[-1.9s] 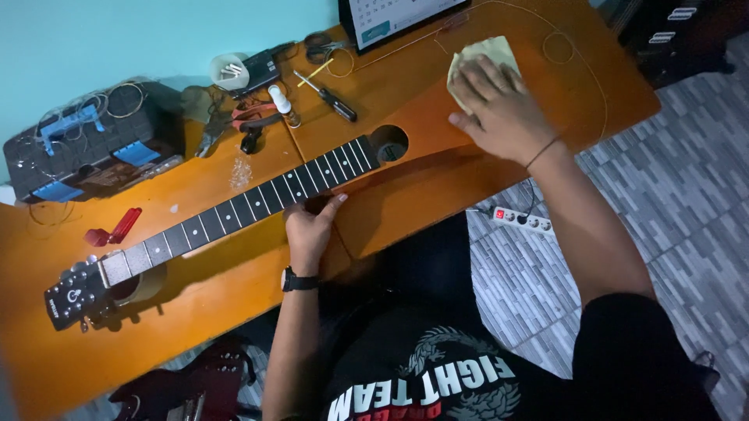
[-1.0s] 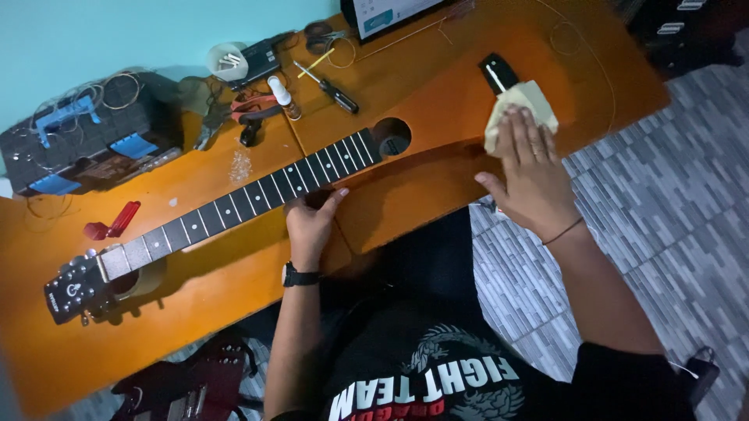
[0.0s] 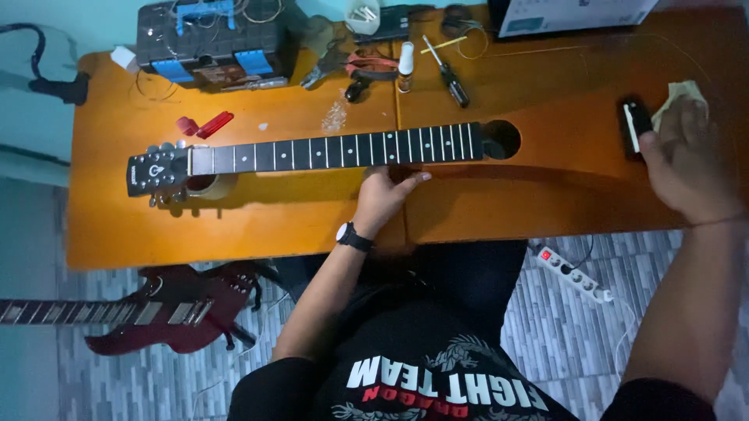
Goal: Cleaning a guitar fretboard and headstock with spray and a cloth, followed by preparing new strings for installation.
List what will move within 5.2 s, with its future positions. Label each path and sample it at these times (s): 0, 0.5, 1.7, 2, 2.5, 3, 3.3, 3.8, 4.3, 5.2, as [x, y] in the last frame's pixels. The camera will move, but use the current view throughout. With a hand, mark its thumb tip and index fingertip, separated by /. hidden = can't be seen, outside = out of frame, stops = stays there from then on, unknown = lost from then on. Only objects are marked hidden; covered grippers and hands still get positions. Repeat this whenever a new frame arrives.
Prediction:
pale yellow cleaning cloth: [682, 106] [647, 69] [514, 123] [577, 136] [565, 156] [565, 161] [630, 177] [695, 149] [689, 100] [647, 173]
left hand: [424, 178]/[411, 167] [425, 176]/[415, 167] [426, 175]/[400, 197] [428, 170]/[406, 190] [430, 168]/[404, 190] [432, 172]/[409, 189] [432, 172]/[408, 186] [426, 182]/[412, 176] [423, 185]/[413, 182] [420, 188]/[412, 172]
right hand: [649, 133]/[683, 102] [632, 79]/[656, 52] [441, 141]/[465, 131] [510, 184]/[558, 136] [478, 206]/[532, 153] [491, 203]/[539, 160] [557, 204]/[617, 173] [651, 167]/[693, 143] [734, 93]/[672, 95] [666, 199]/[661, 202]

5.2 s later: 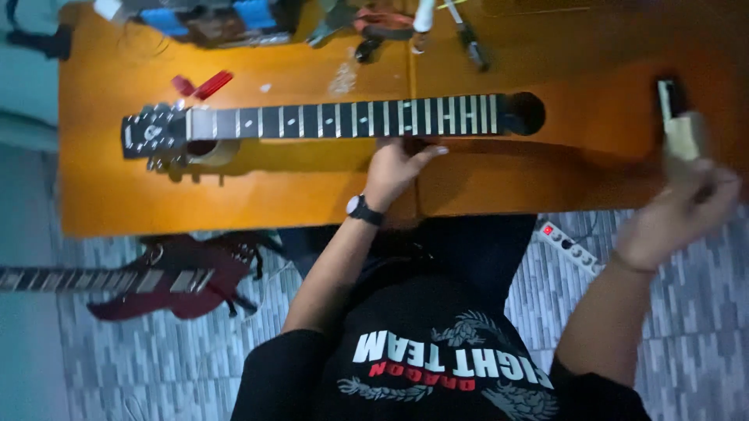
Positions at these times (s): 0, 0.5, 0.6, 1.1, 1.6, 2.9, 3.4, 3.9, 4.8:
pale yellow cleaning cloth: [685, 140] [461, 118] [450, 118] [312, 125] [282, 130] [312, 120] [274, 126] [226, 131] [161, 146]
left hand: [437, 153]/[428, 136] [381, 153]/[376, 135] [333, 156]/[318, 138] [276, 165]/[249, 131] [275, 166]/[257, 129] [266, 168]/[252, 132] [265, 164]/[254, 132] [225, 160]/[231, 146] [222, 164]/[231, 151]
right hand: [703, 169]/[696, 172] [406, 163]/[441, 99] [393, 167]/[433, 96] [256, 171]/[260, 109] [284, 169]/[287, 112] [308, 177]/[305, 119] [263, 184]/[253, 124] [249, 168]/[222, 120] [183, 175]/[161, 148]

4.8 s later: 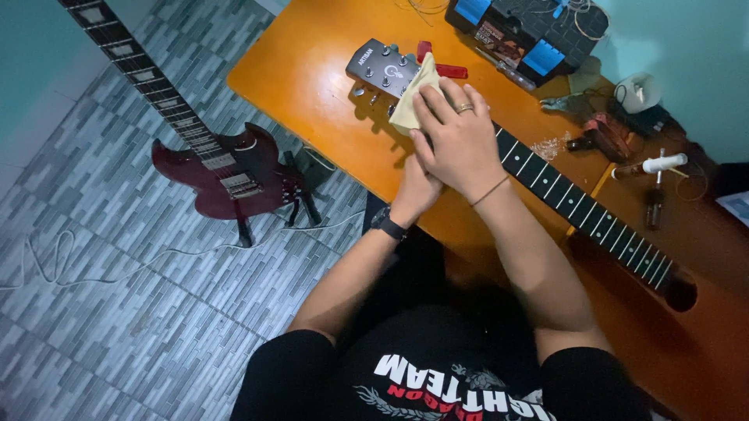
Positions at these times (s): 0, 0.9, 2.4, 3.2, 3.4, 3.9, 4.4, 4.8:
pale yellow cleaning cloth: [418, 97] [415, 90] [424, 77] [405, 75] [402, 72] [386, 63] [366, 68] [370, 77]
left hand: [436, 145]/[441, 138] [458, 162]/[457, 158] [457, 165]/[462, 149] [457, 168]/[465, 159] [455, 168]/[468, 150] [460, 165]/[469, 135] [455, 165]/[464, 145] [458, 160]/[457, 164]
right hand: [410, 131]/[413, 97] [404, 127]/[408, 86] [420, 103]/[419, 80] [400, 111]/[400, 76] [392, 100]/[395, 73] [379, 94]/[378, 59] [376, 97]/[364, 76] [368, 118]/[363, 83]

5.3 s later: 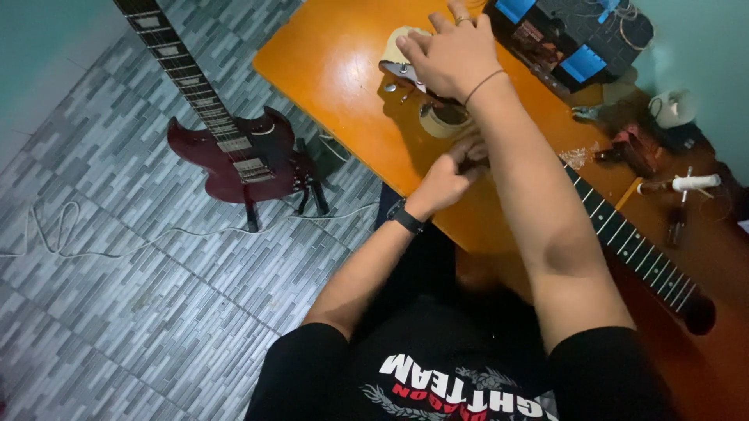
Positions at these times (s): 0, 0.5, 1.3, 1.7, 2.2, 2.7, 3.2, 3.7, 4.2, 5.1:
pale yellow cleaning cloth: [405, 47] [421, 46] [425, 62] [425, 76] [423, 71] [440, 66] [463, 76] [449, 58] [432, 59] [384, 77]
left hand: [482, 169]/[495, 138] [487, 167]/[494, 142] [474, 164]/[483, 152] [482, 173]/[486, 162] [480, 167]/[474, 172] [483, 172]/[493, 149] [481, 171]/[496, 152] [484, 170]/[493, 141] [482, 171]/[497, 150] [487, 168]/[494, 154]
right hand: [402, 40]/[406, 31] [432, 50]/[429, 39] [393, 107]/[409, 65] [413, 120]/[426, 79] [399, 112]/[432, 83] [437, 107]/[445, 81] [457, 110]/[477, 87] [448, 60]/[447, 79] [419, 61]/[421, 78] [383, 84]/[392, 88]

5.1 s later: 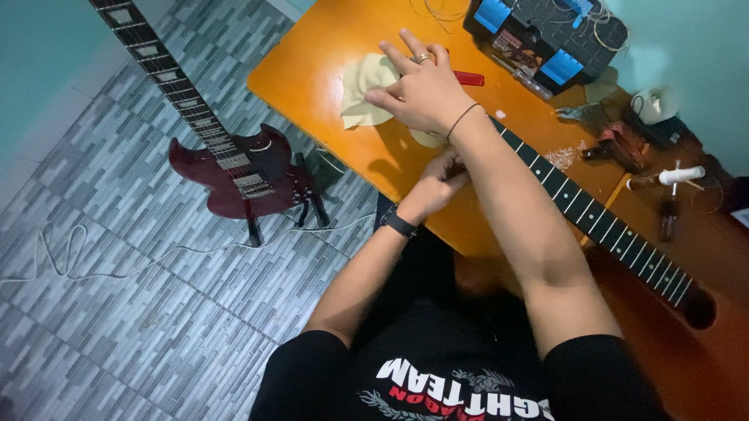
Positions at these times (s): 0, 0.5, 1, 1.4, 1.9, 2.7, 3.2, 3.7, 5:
pale yellow cleaning cloth: [369, 90] [403, 97] [489, 139] [503, 154] [461, 119] [445, 111] [481, 107] [442, 102] [551, 181]
left hand: [474, 172]/[479, 158] [466, 177]/[468, 172] [478, 175]/[480, 150] [463, 171]/[471, 148] [444, 148]/[452, 143] [425, 145]/[456, 116] [419, 144]/[463, 127] [426, 146]/[462, 137] [458, 118]/[465, 104]
right hand: [367, 96]/[377, 100] [425, 126]/[414, 104] [518, 134]/[519, 133] [552, 157]/[535, 137] [443, 157]/[455, 104] [430, 138]/[431, 103] [502, 116]/[486, 98] [452, 149]/[448, 105] [526, 211]/[548, 179]

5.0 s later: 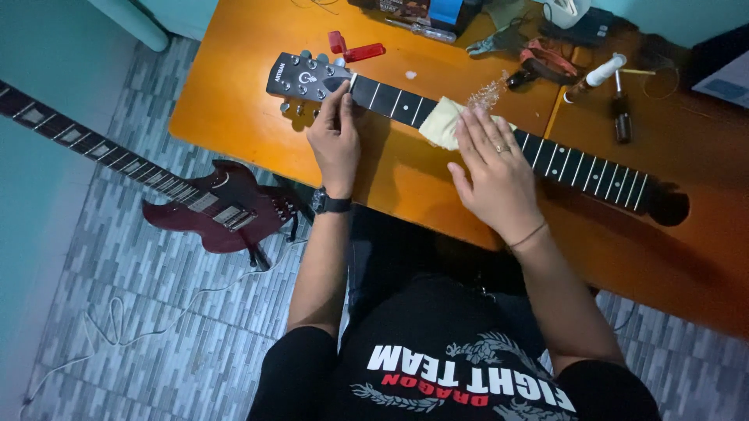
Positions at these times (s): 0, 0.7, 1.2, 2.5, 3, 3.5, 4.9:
pale yellow cleaning cloth: [460, 125] [516, 142] [642, 185] [668, 95] [695, 52] [678, 94] [677, 107]
left hand: [344, 97]/[346, 81] [378, 129]/[346, 99] [434, 147]/[409, 104] [428, 154]/[402, 113] [427, 155]/[401, 112] [427, 154]/[403, 112] [417, 151]/[403, 111]
right hand: [448, 163]/[455, 125] [481, 180]/[500, 139] [596, 221]/[630, 194] [694, 64]/[720, 51] [721, 74]/[713, 60] [671, 122]/[674, 112] [480, 98]/[476, 103]

